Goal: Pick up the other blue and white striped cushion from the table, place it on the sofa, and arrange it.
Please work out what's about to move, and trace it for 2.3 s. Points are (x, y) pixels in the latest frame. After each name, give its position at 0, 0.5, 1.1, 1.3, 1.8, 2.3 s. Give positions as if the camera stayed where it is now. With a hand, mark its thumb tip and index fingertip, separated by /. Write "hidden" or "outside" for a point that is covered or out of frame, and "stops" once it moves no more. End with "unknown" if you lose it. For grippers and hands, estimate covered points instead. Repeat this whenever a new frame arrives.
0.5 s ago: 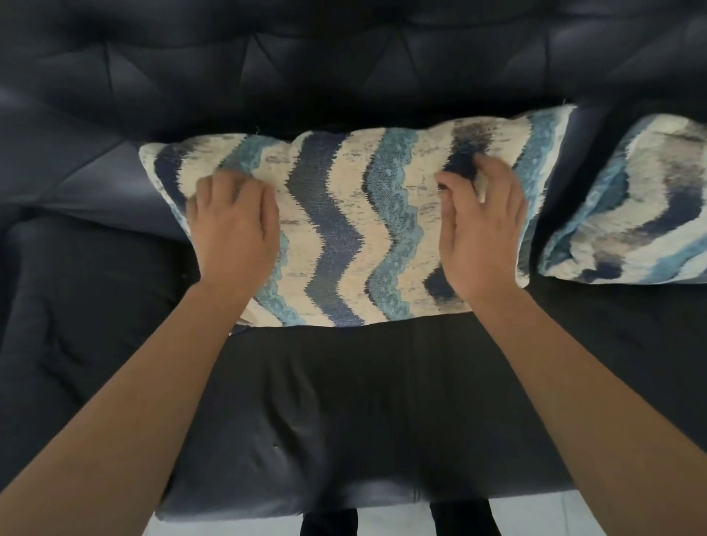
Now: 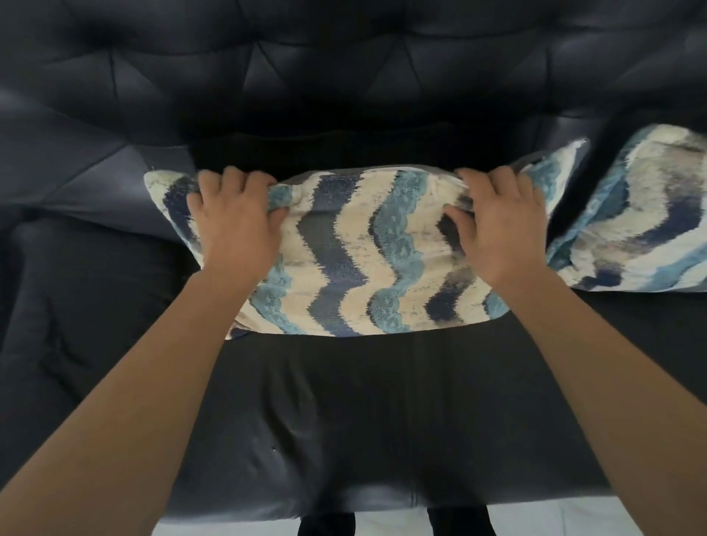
blue and white wavy-striped cushion: (362, 245) (359, 215) (356, 179) (353, 187) (352, 197) (352, 186)
left hand: (277, 205)/(259, 180) (263, 199)/(209, 177) (317, 225)/(223, 218) (323, 271)/(250, 260) (309, 226)/(263, 195) (299, 266)/(239, 255)
right hand: (456, 200)/(470, 166) (459, 198)/(486, 163) (391, 243)/(419, 193) (413, 272)/(470, 242) (381, 238)/(407, 193) (427, 248)/(492, 223)

